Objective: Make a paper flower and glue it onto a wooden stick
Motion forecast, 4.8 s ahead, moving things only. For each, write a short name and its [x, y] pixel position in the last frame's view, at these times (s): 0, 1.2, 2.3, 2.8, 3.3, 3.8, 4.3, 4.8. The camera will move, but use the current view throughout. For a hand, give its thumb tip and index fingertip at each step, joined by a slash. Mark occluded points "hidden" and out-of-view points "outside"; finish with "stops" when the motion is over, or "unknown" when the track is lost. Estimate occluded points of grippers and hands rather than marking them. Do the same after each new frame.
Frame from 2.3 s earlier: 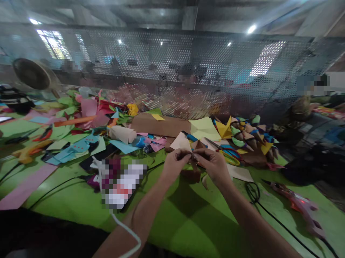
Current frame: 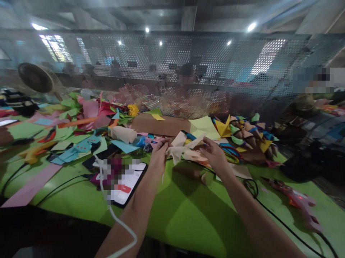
cream paper piece: [184, 150] [194, 145] [208, 148] [197, 151] [196, 139] [194, 160] [197, 158] [194, 159]
brown paper cone: [190, 173] [190, 173] [187, 155] [176, 150] [181, 151] [182, 156] [186, 161] [184, 158]
left hand: [170, 142]/[169, 140] [187, 137]/[197, 137] [198, 166]/[195, 153] [187, 156]/[183, 149] [190, 158]/[185, 152] [194, 166]/[190, 156] [199, 169]/[194, 163] [199, 166]/[193, 159]
right hand: [198, 148]/[200, 139] [201, 158]/[192, 149] [215, 154]/[216, 154] [205, 153]/[203, 152] [202, 140]/[201, 139] [189, 162]/[186, 157] [200, 160]/[194, 157] [192, 161]/[188, 155]

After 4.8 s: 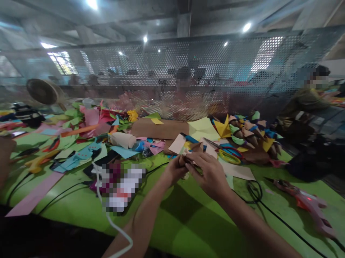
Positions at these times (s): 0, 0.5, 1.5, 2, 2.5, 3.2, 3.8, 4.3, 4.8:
right hand: [189, 164]/[184, 158] [187, 169]/[182, 163] [186, 167]/[182, 164] [193, 163]/[186, 156] [185, 168]/[183, 164] [186, 167]/[183, 160] [189, 165]/[184, 158] [186, 167]/[182, 161] [185, 168]/[181, 162]

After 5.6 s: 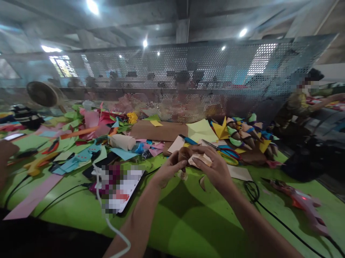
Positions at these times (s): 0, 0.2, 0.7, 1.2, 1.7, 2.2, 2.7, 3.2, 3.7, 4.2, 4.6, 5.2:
cream paper piece: [199, 160] [203, 159] [194, 158] [191, 159] stops
brown paper cone: [184, 155] [184, 154] [182, 153] [184, 155] [183, 154] [177, 150] [175, 148] [176, 149] [177, 149] [176, 149] [175, 148] [174, 147]
yellow-handled scissors: [224, 153] [224, 153] [224, 153] [224, 153] [223, 151] [210, 149] [188, 164] [186, 162] [185, 162] [185, 162] [187, 162] [189, 162]
left hand: [188, 162]/[187, 156] [188, 160]/[188, 155] [184, 158]/[185, 155] [189, 161]/[189, 156] [188, 161]/[188, 157] [184, 156]/[180, 150] [182, 154]/[177, 147] [183, 155]/[179, 148] [183, 156]/[179, 148] [183, 156]/[180, 149] [182, 153]/[180, 147] [177, 151]/[174, 148]
right hand: [195, 157]/[192, 151] [201, 152]/[199, 147] [200, 163]/[198, 159] [219, 151]/[216, 146] [230, 156]/[226, 148] [214, 146]/[209, 141] [193, 166]/[190, 155] [194, 165]/[188, 155] [193, 167]/[187, 156] [192, 166]/[188, 156] [193, 166]/[188, 157] [195, 167]/[190, 158]

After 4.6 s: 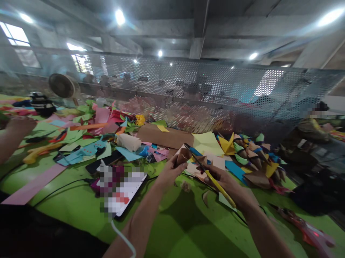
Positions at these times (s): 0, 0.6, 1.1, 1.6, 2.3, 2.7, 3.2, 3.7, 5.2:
left hand: [190, 163]/[188, 156] [186, 160]/[182, 156] [183, 158]/[180, 153] [182, 157]/[180, 153] [182, 157]/[181, 154] [181, 156]/[181, 154] [178, 154]/[178, 150] unknown
right hand: [200, 179]/[194, 168] [202, 180]/[196, 169] [203, 180]/[199, 168] [204, 179]/[199, 169] [204, 181]/[201, 167] stops

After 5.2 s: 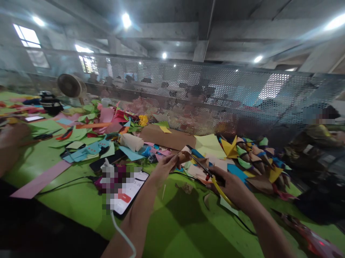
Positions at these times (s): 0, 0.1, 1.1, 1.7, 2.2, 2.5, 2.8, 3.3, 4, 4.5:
brown paper cone: [182, 158] [182, 158] [181, 159] [181, 160] [181, 164] [181, 165] [187, 165] [191, 169] [197, 175] [197, 174]
yellow-handled scissors: [212, 176] [213, 177] [214, 178] [214, 179] [228, 170] [237, 182] [261, 187] stops
stack of peach paper petals: [203, 178] [203, 178] [203, 178] [203, 178] [203, 178] [203, 178] [202, 177] [207, 171] [203, 173] [202, 173]
left hand: [179, 156]/[182, 162] [179, 155]/[181, 163] [177, 155]/[180, 165] [178, 155]/[180, 165] [189, 166]/[191, 160] [194, 173]/[188, 164] [190, 176]/[186, 165] unknown
right hand: [207, 181]/[204, 170] [207, 181]/[204, 171] [207, 183]/[204, 172] [209, 182]/[205, 171] [226, 173]/[223, 164] [231, 173]/[228, 173] [209, 181]/[206, 177] [214, 168]/[214, 166] [207, 171]/[205, 171] [204, 172]/[203, 172]

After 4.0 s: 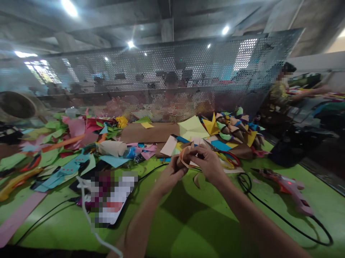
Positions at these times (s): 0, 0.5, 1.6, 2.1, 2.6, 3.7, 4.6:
stack of peach paper petals: [186, 158] [185, 158] [176, 156] [176, 156] [176, 156] [177, 160] [179, 164]
left hand: [188, 167]/[186, 158] [185, 165]/[186, 157] [177, 158]/[181, 158] unknown
right hand: [188, 155]/[187, 156] [185, 157]/[185, 157] [181, 162]/[180, 165] [183, 164]/[180, 162] [184, 165]/[182, 166] [185, 162]/[179, 160] [184, 165]/[180, 167]

